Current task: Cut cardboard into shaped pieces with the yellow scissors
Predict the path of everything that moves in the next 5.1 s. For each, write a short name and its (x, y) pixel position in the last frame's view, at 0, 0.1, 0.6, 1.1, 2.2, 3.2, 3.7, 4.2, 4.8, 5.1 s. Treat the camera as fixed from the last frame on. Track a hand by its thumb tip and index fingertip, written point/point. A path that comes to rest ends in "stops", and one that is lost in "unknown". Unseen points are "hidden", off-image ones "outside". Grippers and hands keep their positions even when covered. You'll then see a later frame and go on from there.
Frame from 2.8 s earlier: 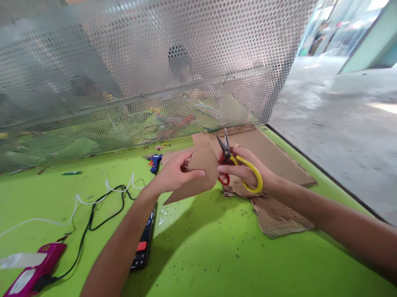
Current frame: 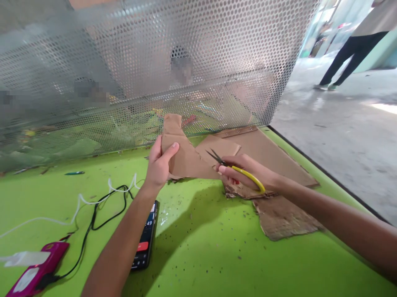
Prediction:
yellow-handled scissors: (236, 169) (232, 174) (229, 185) stops
shaped cardboard piece with a tab: (185, 157) (183, 157) (185, 159) (183, 158) (188, 159) (190, 160) (191, 160) stops
left hand: (178, 143)/(176, 138) (176, 143)/(174, 137) (178, 144)/(175, 138) (176, 144)/(173, 138) (182, 145)/(179, 140) (184, 146)/(182, 141) (186, 147)/(183, 142) (187, 147)/(184, 142) stops
right hand: (218, 171)/(225, 177) (216, 177)/(227, 182) (212, 183)/(224, 187) (212, 180)/(222, 186) (212, 182)/(221, 185) (211, 179)/(220, 182) (212, 180)/(221, 181) stops

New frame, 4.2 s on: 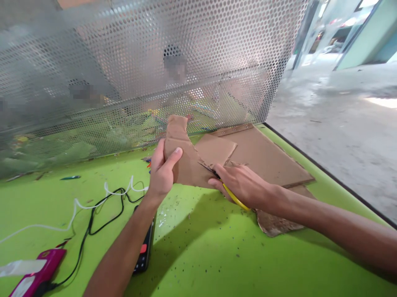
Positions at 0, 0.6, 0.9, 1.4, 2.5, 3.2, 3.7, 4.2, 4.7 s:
shaped cardboard piece with a tab: (187, 161) (188, 162) (188, 162) (188, 162) (193, 164) stops
left hand: (181, 148)/(179, 143) (182, 149)/(179, 143) (184, 149)/(180, 145) (182, 149)/(179, 144) (188, 150)/(185, 148) (191, 151)/(188, 148) stops

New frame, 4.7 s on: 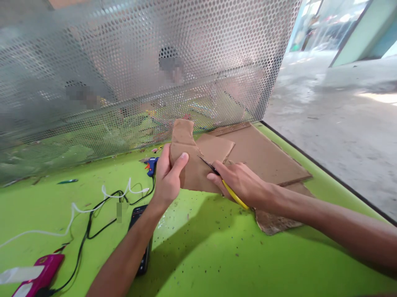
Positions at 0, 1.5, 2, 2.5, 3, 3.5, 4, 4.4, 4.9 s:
shaped cardboard piece with a tab: (192, 165) (197, 167) stops
left hand: (188, 153)/(185, 150) (192, 156)/(188, 153) stops

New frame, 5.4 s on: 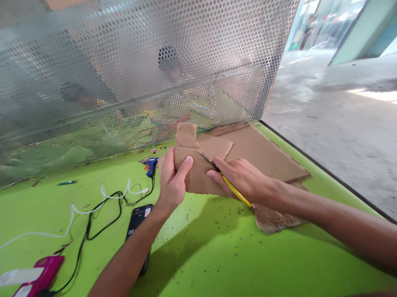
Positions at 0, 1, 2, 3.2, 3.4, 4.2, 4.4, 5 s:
shaped cardboard piece with a tab: (197, 168) (198, 170) (201, 171) (200, 171) (202, 172) stops
left hand: (191, 157)/(187, 152) (192, 158)/(189, 153) (197, 159)/(195, 156) (195, 159)/(193, 155) (197, 160)/(195, 155) (199, 160)/(196, 155) stops

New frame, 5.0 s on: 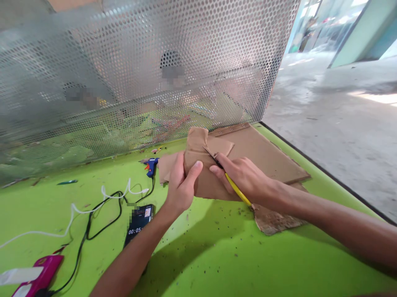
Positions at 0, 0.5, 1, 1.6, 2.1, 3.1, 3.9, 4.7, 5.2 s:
yellow-handled scissors: (227, 177) (227, 176) (233, 166) (237, 159) (237, 160) (236, 160) (235, 163) (237, 172) (243, 153)
shaped cardboard piece with a tab: (205, 173) (205, 173) (199, 168) (186, 161) (188, 162) (191, 169) (186, 170) (170, 158) (178, 156)
left hand: (201, 161)/(199, 155) (200, 161)/(199, 155) (193, 156)/(189, 152) (181, 152)/(175, 142) (184, 153)/(177, 141) (188, 160)/(183, 151) (187, 156)/(182, 153) (162, 143)/(156, 144) (169, 145)/(162, 145)
right hand: (210, 167)/(216, 169) (211, 167)/(217, 172) (213, 159)/(220, 165) (216, 161)/(213, 160) (218, 167)/(204, 159) (217, 167)/(215, 165) (218, 172)/(225, 173) (221, 179)/(225, 182) (226, 159)/(226, 161)

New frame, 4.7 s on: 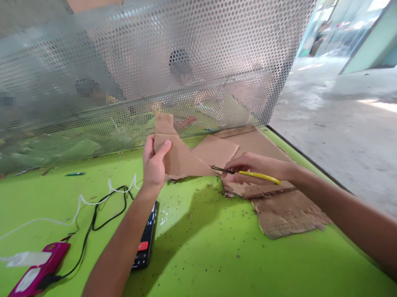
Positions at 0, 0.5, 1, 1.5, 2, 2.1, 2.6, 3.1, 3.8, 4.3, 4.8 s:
yellow-handled scissors: (244, 173) (251, 155) (253, 160) (256, 161) (255, 163) (254, 163) (255, 162) (253, 164) (241, 169) (243, 174) (247, 177)
shaped cardboard piece with a tab: (177, 156) (186, 154) (192, 157) (192, 158) (192, 160) (192, 160) (189, 161) (188, 162) (197, 169) (196, 171) (192, 169)
left hand: (171, 140)/(165, 141) (178, 142)/(171, 142) (184, 147)/(175, 143) (184, 149)/(176, 142) (184, 149)/(178, 140) (184, 150)/(177, 138) (178, 150)/(171, 144) (179, 151)/(172, 143) (189, 161)/(184, 151) (191, 162)/(186, 154) (188, 160)/(182, 152)
right hand: (227, 179)/(230, 182) (233, 160)/(232, 162) (237, 168)/(233, 167) (239, 170)/(237, 171) (240, 171)/(237, 172) (239, 171)/(239, 173) (240, 172)/(237, 171) (237, 173)/(241, 173) (226, 173)/(231, 176) (226, 180)/(235, 180) (230, 182)/(230, 183)

